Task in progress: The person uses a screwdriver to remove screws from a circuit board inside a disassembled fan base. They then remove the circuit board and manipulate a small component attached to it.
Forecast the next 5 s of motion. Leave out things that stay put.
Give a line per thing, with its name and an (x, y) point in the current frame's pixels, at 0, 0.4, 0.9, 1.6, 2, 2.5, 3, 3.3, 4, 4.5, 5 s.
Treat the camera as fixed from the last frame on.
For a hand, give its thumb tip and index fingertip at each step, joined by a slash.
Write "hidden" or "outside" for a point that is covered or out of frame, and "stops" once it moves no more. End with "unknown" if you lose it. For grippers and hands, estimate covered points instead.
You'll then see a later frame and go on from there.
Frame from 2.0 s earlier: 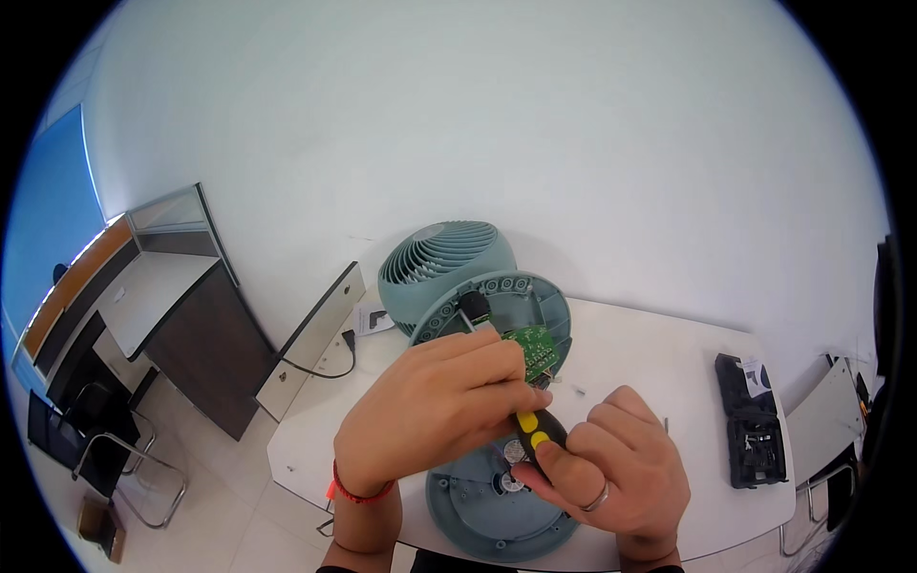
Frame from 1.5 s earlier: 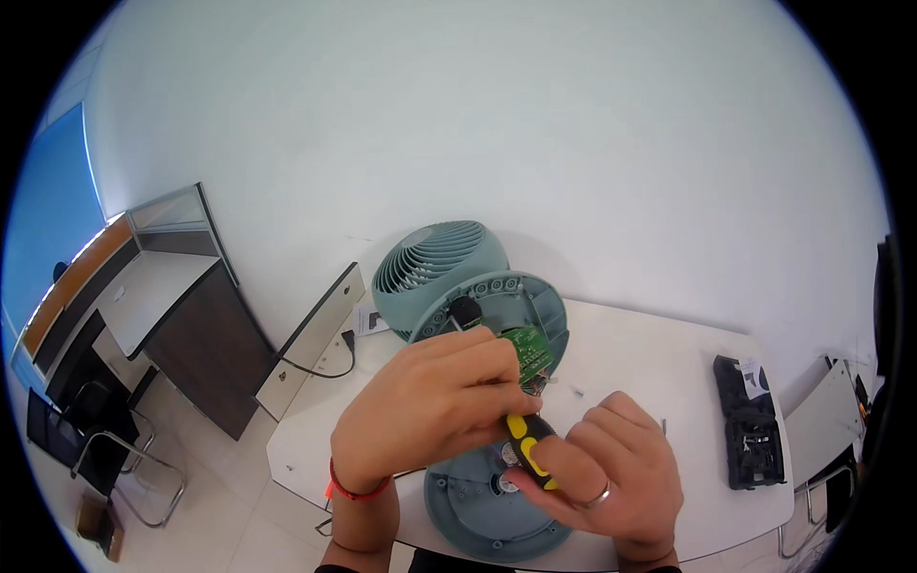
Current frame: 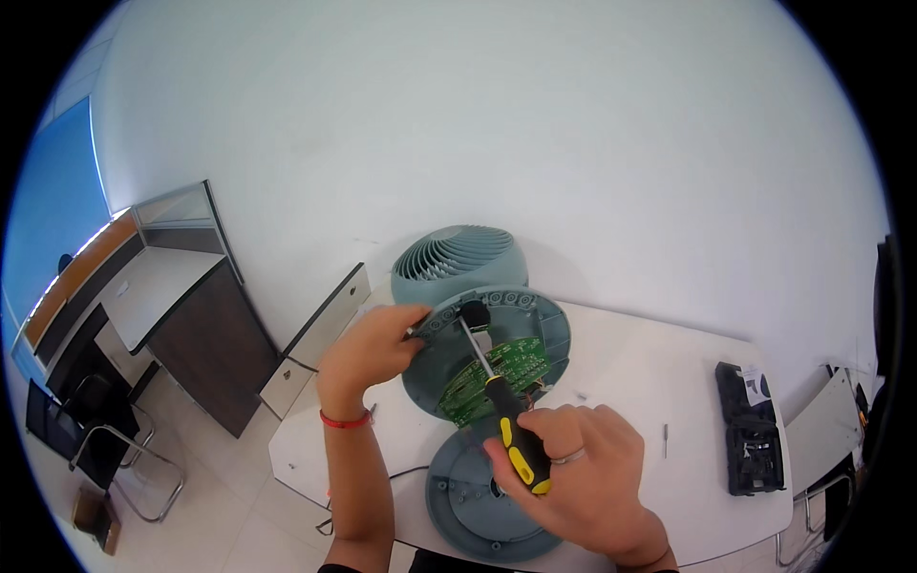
black and yellow screwdriver: (500, 395) (509, 394) (510, 395) (510, 400) (529, 391) (511, 413) (492, 417) (491, 430) (486, 421) stops
left hand: (419, 342)/(431, 323) (424, 337)/(439, 316) (430, 330)/(445, 304) (434, 329)/(452, 303) (447, 327)/(460, 301) (497, 426)/(520, 398) (479, 441)/(511, 422) (486, 447)/(509, 433) (483, 472)/(504, 442) (482, 471)/(503, 447) (476, 461)/(502, 441)
right hand: (501, 448)/(531, 428) (515, 451)/(534, 420) (504, 457)/(540, 429) (526, 442)/(531, 443) (519, 447)/(568, 422) (516, 459)/(540, 444) (523, 476)/(509, 468) (509, 485)/(520, 456) (513, 487)/(518, 487) (513, 497)/(521, 501) (501, 501)/(502, 490)

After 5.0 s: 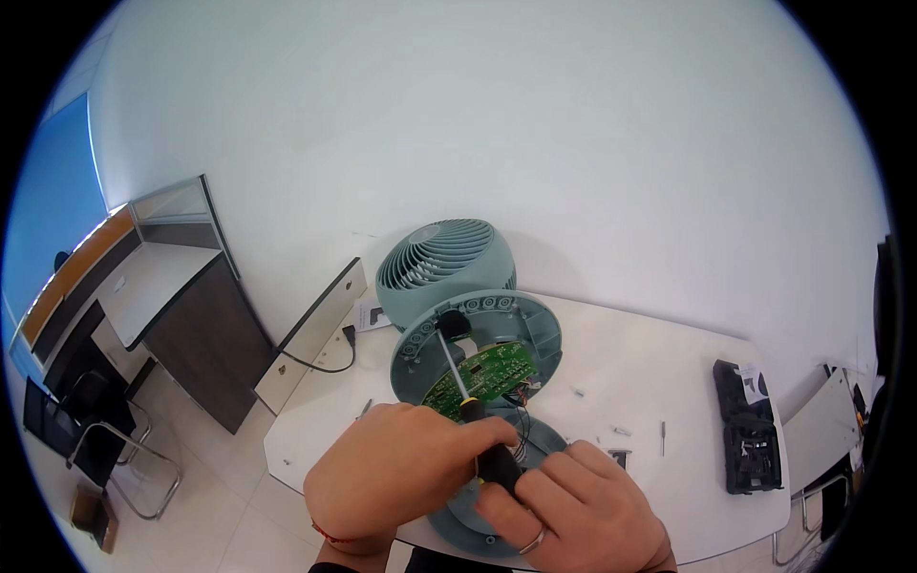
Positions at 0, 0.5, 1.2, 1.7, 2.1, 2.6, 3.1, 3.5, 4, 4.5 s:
left hand: (470, 457)/(497, 437) (471, 457)/(490, 434) (464, 450)/(475, 433) (472, 443)/(483, 426) (470, 443)/(483, 425) (464, 435)/(479, 410) (460, 428)/(466, 409) stops
right hand: (495, 498)/(496, 487) (487, 498)/(494, 489) (473, 505)/(489, 492) (495, 486)/(484, 472) (496, 500)/(482, 482) (502, 495)/(491, 483) (485, 497)/(480, 486) (496, 492)/(481, 473) (488, 488)/(465, 460) (481, 492)/(479, 452)

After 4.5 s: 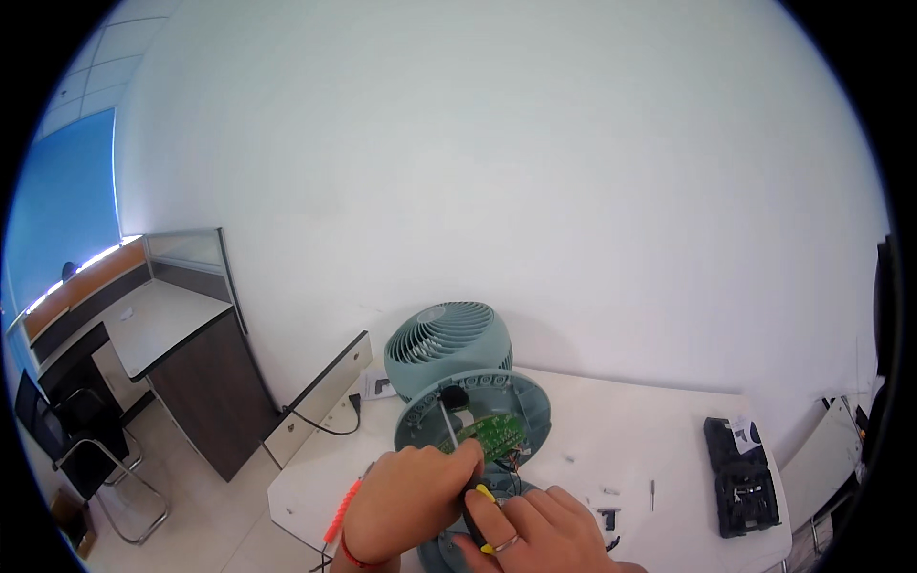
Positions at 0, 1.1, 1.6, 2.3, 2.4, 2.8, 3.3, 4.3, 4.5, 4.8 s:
right hand: (474, 535)/(473, 501) (471, 538)/(475, 491) (473, 538)/(478, 498) (480, 537)/(480, 493) (474, 540)/(473, 496) (468, 542)/(467, 499) (472, 545)/(466, 502) (472, 538)/(475, 491) (464, 537)/(459, 488) (466, 540)/(457, 498)

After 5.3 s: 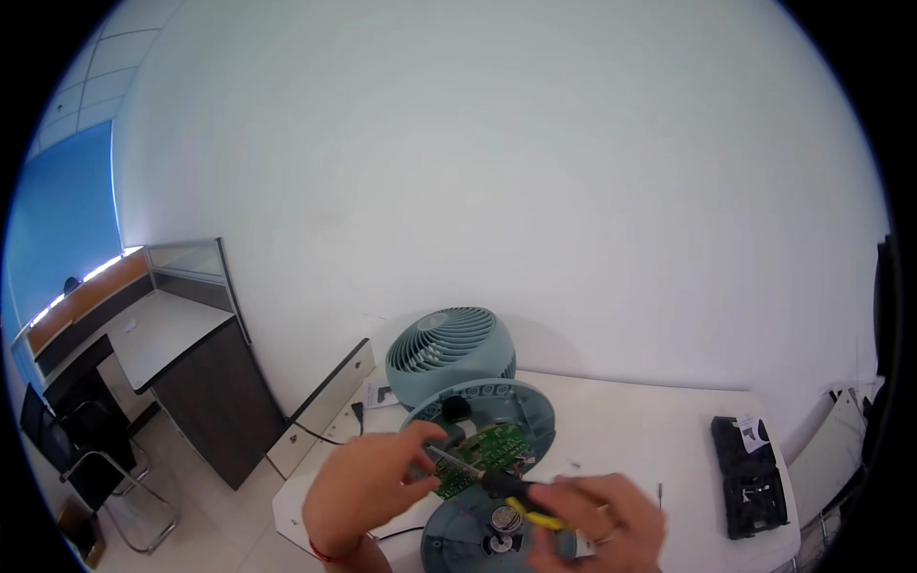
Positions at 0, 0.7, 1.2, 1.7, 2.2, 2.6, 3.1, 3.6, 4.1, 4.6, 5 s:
black and yellow screwdriver: (500, 484) (645, 440) (830, 406) hidden hidden hidden (698, 539) (681, 534) (677, 538) stops
small metal screw: (427, 447) (512, 438) (605, 531) hidden hidden hidden hidden hidden hidden hidden hidden
left hand: (437, 482)/(440, 442) (505, 446)/(508, 433) (594, 546)/(583, 543) (599, 542)/(603, 536) unknown
right hand: (551, 520)/(541, 486) (718, 445)/(725, 403) unknown

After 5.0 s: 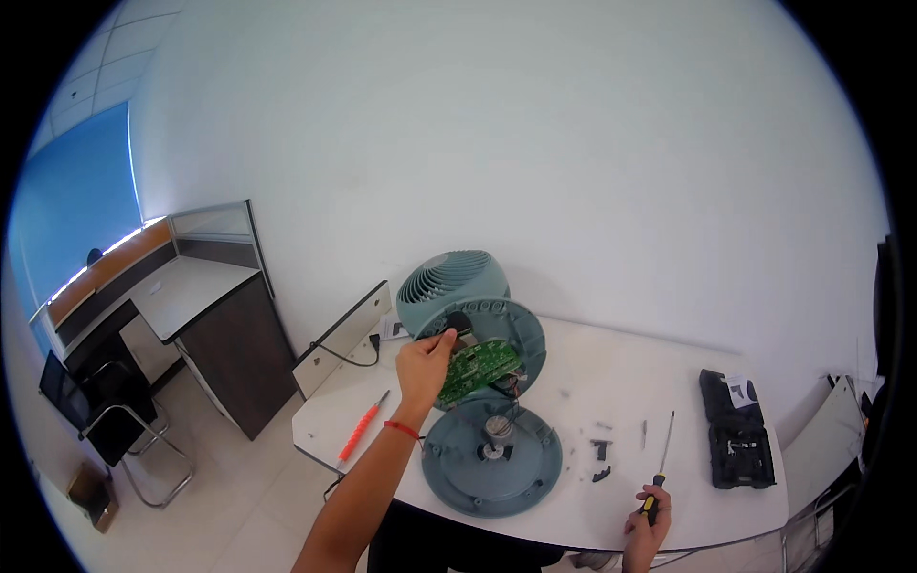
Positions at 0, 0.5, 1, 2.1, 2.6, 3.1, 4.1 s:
left hand: (452, 331)/(448, 341) (452, 329)/(452, 343) (441, 329)/(448, 341) (458, 338)/(445, 301) (458, 336)/(451, 309) (459, 341)/(449, 297) (449, 342)/(448, 310)

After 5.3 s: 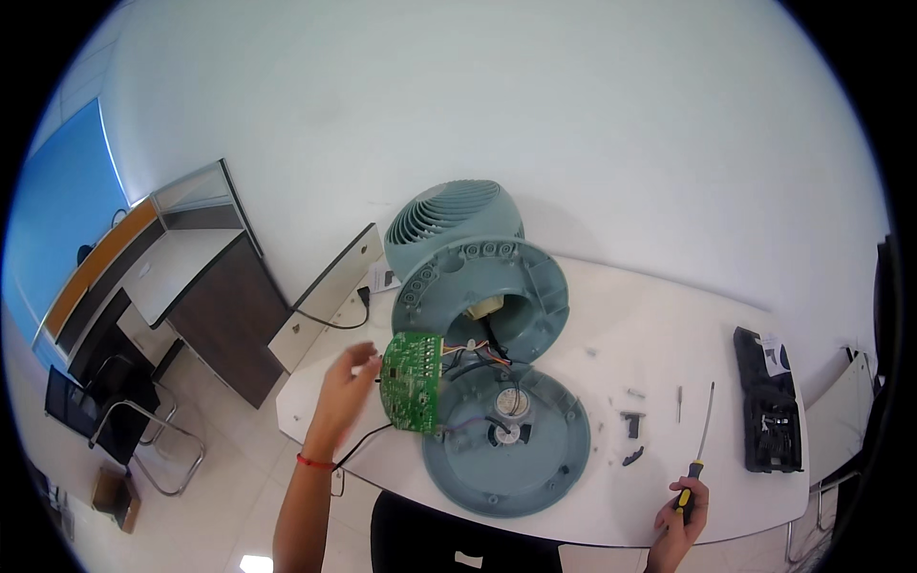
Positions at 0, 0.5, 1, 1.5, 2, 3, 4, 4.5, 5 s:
black and yellow screwdriver: (696, 467) (694, 467) (696, 467) (693, 470) (666, 464) (657, 463) stops
green and tan circuit board: (411, 381) (417, 381) (510, 441) (503, 447) stops
left hand: (375, 364)/(374, 347) (408, 393)/(403, 373) (486, 476)/(498, 462) (498, 542)/(508, 533) outside outside outside outside outside
right hand: (666, 511)/(682, 482) (666, 508)/(681, 477) (667, 507)/(681, 474) (659, 506)/(678, 474) (652, 496)/(677, 469) outside outside (680, 511)/(692, 487) (667, 366)/(656, 365)

